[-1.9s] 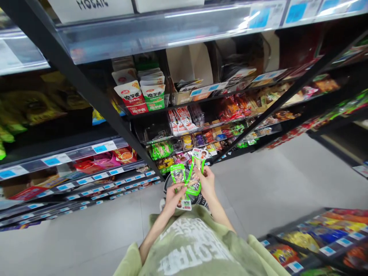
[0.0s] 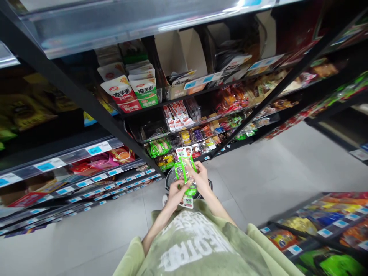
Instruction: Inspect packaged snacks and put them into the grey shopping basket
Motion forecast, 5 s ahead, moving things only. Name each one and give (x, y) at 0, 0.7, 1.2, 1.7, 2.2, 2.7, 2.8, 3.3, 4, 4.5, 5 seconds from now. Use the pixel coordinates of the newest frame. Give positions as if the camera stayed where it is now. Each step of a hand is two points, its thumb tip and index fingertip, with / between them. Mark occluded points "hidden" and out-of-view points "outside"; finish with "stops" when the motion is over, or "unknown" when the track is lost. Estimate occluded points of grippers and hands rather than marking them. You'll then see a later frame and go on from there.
green snack packet with white top: (187, 170) (188, 170) (190, 170) (191, 169) (191, 169) (191, 169) (191, 169) (191, 167) (210, 170) (209, 171) (188, 168)
green snack packet with white top: (182, 183) (182, 182) (183, 184) (183, 182) (181, 180) (184, 181) (184, 181) (181, 179) (190, 186) (189, 187) (188, 198)
left hand: (190, 182)/(188, 186) (189, 182)/(189, 183) (191, 184)/(191, 182) (190, 183)/(190, 183) (190, 182)/(187, 180) (191, 181)/(190, 180) (191, 181)/(190, 180) (189, 181)/(188, 181) (193, 188)/(196, 191) (193, 189)/(196, 193) (188, 192)/(190, 190)
right hand: (186, 167)/(195, 170) (186, 168)/(194, 171) (189, 167)/(195, 170) (189, 167)/(195, 169) (190, 166)/(195, 168) (188, 166)/(194, 168) (189, 166)/(195, 168) (191, 165)/(191, 163) (206, 163)/(204, 167) (206, 162)/(201, 166) (189, 169)/(192, 167)

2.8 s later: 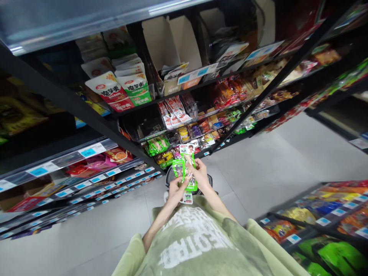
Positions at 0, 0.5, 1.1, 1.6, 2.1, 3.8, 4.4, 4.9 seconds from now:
green snack packet with white top: (189, 167) (188, 165) (208, 168) (207, 168) (185, 166) (166, 183) (179, 168) (173, 175)
green snack packet with white top: (182, 179) (179, 177) (188, 184) (187, 185) (187, 196) hidden hidden hidden
left hand: (189, 179)/(189, 177) (187, 179)/(186, 179) (191, 186)/(195, 188) (191, 187)/(194, 190) (187, 190)/(189, 188) (169, 184)/(160, 174) (183, 175)/(177, 172) (173, 175)/(172, 174)
right hand: (186, 164)/(192, 166) (188, 163)/(188, 161) (203, 160)/(202, 164) (203, 160)/(199, 163) (186, 168)/(189, 165) (174, 176)/(174, 179) (183, 179)/(183, 174) (182, 182)/(182, 176)

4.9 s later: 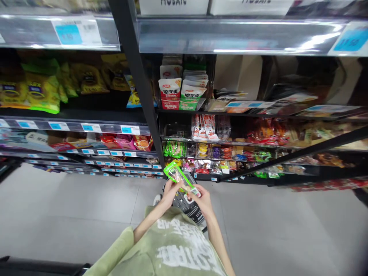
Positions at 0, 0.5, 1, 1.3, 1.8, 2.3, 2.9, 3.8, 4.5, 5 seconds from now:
green snack packet with white top: (182, 181) (196, 189) (197, 200) (197, 201) (197, 200) (197, 201) (198, 201) (197, 200) (196, 201) (197, 198)
left hand: (183, 181)/(181, 180) (191, 193)/(188, 189) (197, 207)/(195, 198) (199, 210)/(197, 199) (198, 209)/(197, 202) (197, 210)/(197, 202) (197, 213)/(197, 202) (197, 214)/(197, 204) (197, 216)/(196, 202) (198, 210)/(195, 202)
right hand: (189, 192)/(190, 186) (207, 184)/(207, 183) (197, 184)/(197, 182) (196, 185)/(196, 182) (202, 181)/(197, 183) (202, 182)/(198, 186) (202, 183)/(197, 186) (201, 183)/(198, 187) (201, 184)/(197, 187) (204, 183)/(200, 184)

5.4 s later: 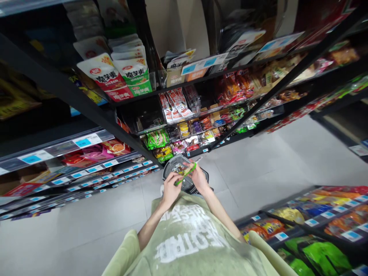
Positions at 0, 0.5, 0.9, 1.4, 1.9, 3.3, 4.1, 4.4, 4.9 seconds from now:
green snack packet with white top: (187, 172) (192, 172) (192, 172) (192, 173) (193, 173) (181, 169) (159, 139) (160, 138) hidden
left hand: (181, 180)/(184, 178) (188, 187)/(194, 185) (188, 187)/(194, 186) (188, 187)/(194, 185) (181, 180)/(186, 177) (180, 174)/(178, 171) (169, 146)/(165, 142) (173, 179)/(173, 183) (177, 193)/(176, 192)
right hand: (195, 161)/(188, 161) (201, 161)/(189, 157) (201, 161)/(189, 158) (201, 161)/(190, 158) (197, 164)/(191, 161) (193, 165)/(188, 164) (209, 181)/(205, 179) (206, 181)/(203, 179) (208, 185)/(207, 185)

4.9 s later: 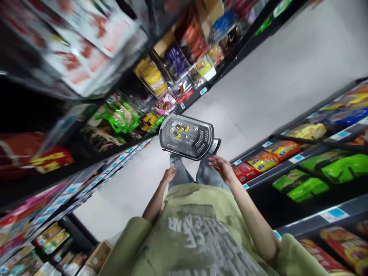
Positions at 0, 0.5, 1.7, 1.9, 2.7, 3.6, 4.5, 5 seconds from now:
yellow and white packet of brown snack: (177, 133) (177, 133) (185, 135) (188, 140) (191, 153) (182, 156) (171, 158) (170, 155)
left hand: (178, 171)/(177, 171) (182, 141)/(184, 141) (181, 133)/(184, 135) (186, 135)/(185, 137) (192, 166)/(187, 165) (176, 196)/(163, 187) (158, 207)/(159, 183) (165, 199)/(159, 175)
right hand: (215, 159)/(213, 156) (193, 139)/(193, 136) (186, 133)/(191, 132) (186, 140)/(187, 139) (194, 170)/(192, 162) (174, 193)/(176, 173) (171, 205)/(171, 194) (168, 208)/(167, 183)

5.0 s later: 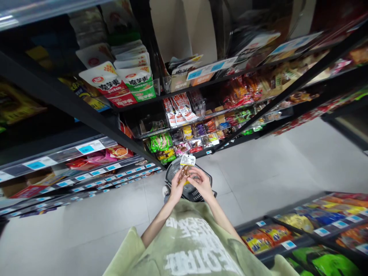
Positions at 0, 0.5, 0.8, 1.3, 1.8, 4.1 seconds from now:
yellow and white packet of brown snack: (186, 170) (190, 175) (190, 176) hidden hidden hidden
yellow and white packet of brown snack: (188, 174) (188, 174) (188, 174) (188, 174) (188, 174) (207, 165)
left hand: (187, 176)/(185, 167) (188, 178)/(187, 173) (188, 179)/(186, 177) unknown
right hand: (188, 179)/(191, 169) (193, 174)/(191, 171) (193, 175)/(192, 172) (216, 193)/(213, 194) unknown

